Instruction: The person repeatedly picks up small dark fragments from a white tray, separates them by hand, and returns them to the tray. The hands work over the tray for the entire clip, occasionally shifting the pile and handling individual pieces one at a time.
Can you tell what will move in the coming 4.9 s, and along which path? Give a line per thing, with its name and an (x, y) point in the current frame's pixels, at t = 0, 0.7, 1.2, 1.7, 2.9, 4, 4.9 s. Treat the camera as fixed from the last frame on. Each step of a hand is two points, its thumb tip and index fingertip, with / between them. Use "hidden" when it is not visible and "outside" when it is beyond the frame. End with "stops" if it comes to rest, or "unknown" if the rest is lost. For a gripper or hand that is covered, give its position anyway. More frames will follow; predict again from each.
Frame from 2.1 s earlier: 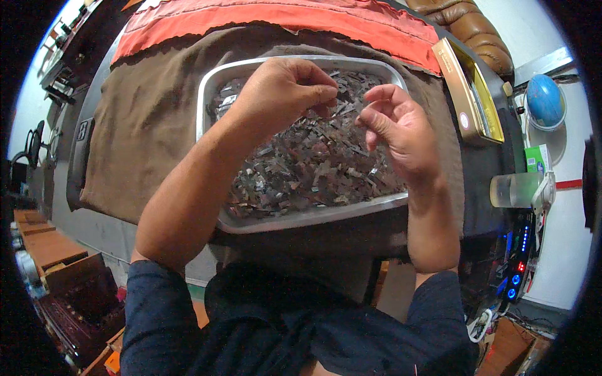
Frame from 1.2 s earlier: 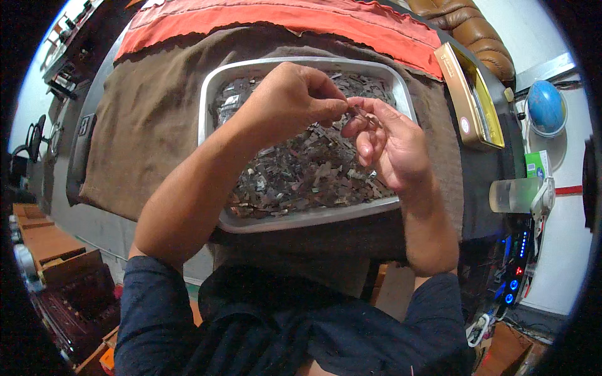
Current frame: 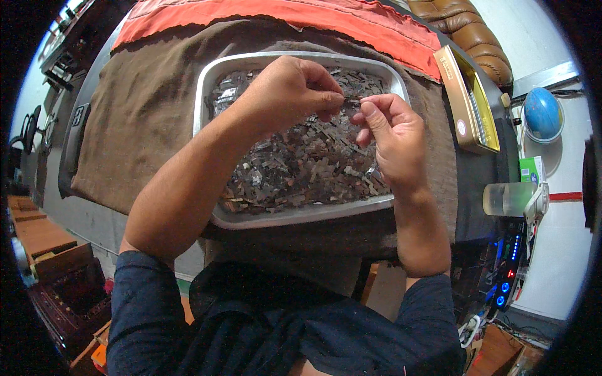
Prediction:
small stack of thin metal pieces: (352, 101) (357, 97) (350, 111) (357, 108) (355, 112) (348, 100) (341, 91)
left hand: (341, 101)/(336, 101) (348, 94)/(348, 96) (346, 116)/(343, 114) (351, 109)/(341, 125) (349, 108)/(345, 107) (348, 115)/(342, 95) (343, 101)/(342, 82)
right hand: (361, 105)/(358, 100) (361, 102)/(358, 104) (351, 116)/(352, 102) (359, 113)/(359, 110) (366, 108)/(357, 111) (378, 121)/(382, 96) (386, 170)/(385, 147)

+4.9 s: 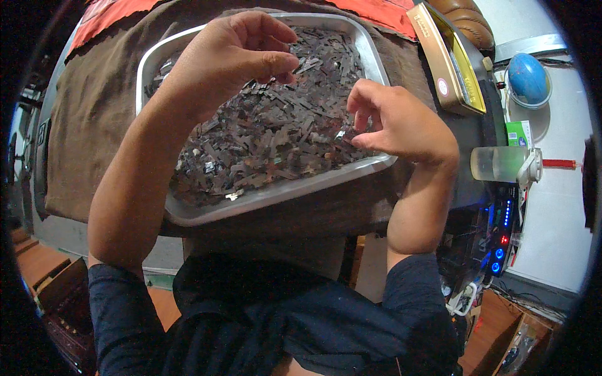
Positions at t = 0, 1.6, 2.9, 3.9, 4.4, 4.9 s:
small stack of thin metal pieces: (293, 50) (276, 19) (282, 24) stops
left hand: (295, 61)/(294, 41) (277, 29)/(272, 17) (285, 37)/(279, 22) (291, 33)/(282, 25) (293, 34)/(282, 27) (291, 41)/(285, 26)
right hand: (358, 136)/(354, 111) (305, 140)/(308, 114) (274, 151)/(283, 121) (276, 153)/(266, 128) (276, 156)/(264, 134) (289, 155)/(281, 143)

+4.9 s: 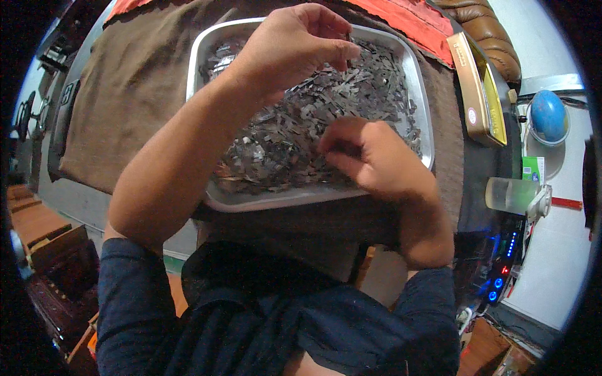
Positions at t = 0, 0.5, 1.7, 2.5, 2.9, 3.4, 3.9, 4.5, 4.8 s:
small stack of thin metal pieces: (350, 39) (354, 85) (355, 76) (366, 88) (361, 83) (354, 85) (358, 81) (367, 87) (364, 80)
small flat dark metal piece: (320, 150) (363, 87) (367, 81) hidden hidden hidden hidden hidden hidden
left hand: (355, 53)/(348, 37) (346, 102)/(351, 80) (352, 90)/(349, 69) (363, 88)/(370, 82) (372, 95)/(375, 78) (358, 93)/(367, 68) (361, 86)/(370, 58) (363, 91)/(361, 80) (362, 92)/(359, 81)
right hand: (334, 159)/(328, 147) (367, 91)/(363, 89) (368, 88)/(365, 75) (376, 96)/(373, 87) (370, 100)/(369, 96) (360, 100)/(358, 73) (346, 112)/(363, 69) (354, 109)/(371, 70) (355, 108)/(371, 68)

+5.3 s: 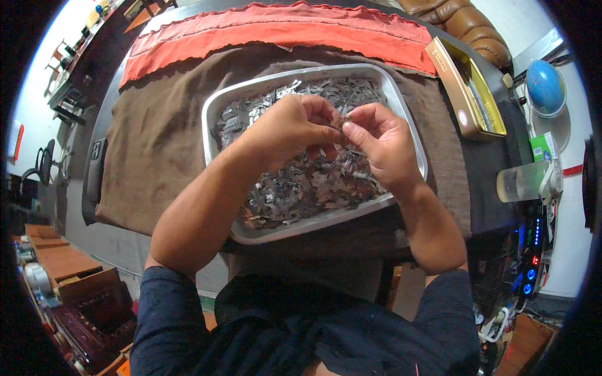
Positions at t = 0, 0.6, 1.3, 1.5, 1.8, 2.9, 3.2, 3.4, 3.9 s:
small stack of thin metal pieces: (340, 122) (345, 117) (343, 121) (340, 125) (339, 134) (331, 137) (336, 135) (339, 134) (346, 130)
left hand: (342, 135)/(339, 128) (337, 127)/(334, 121) (339, 133)/(343, 118) (341, 131)/(344, 108) (321, 86)/(342, 92) (341, 101)/(356, 108) (345, 102)/(353, 110) (345, 102)/(351, 112) (342, 116)/(347, 136)
right hand: (346, 125)/(346, 121) (355, 116)/(355, 112) (347, 127)/(343, 120) (345, 130)/(340, 124) (345, 136)/(345, 129) (339, 141)/(333, 137) (331, 145)/(327, 140) (328, 146)/(322, 140) (355, 130)/(348, 117)

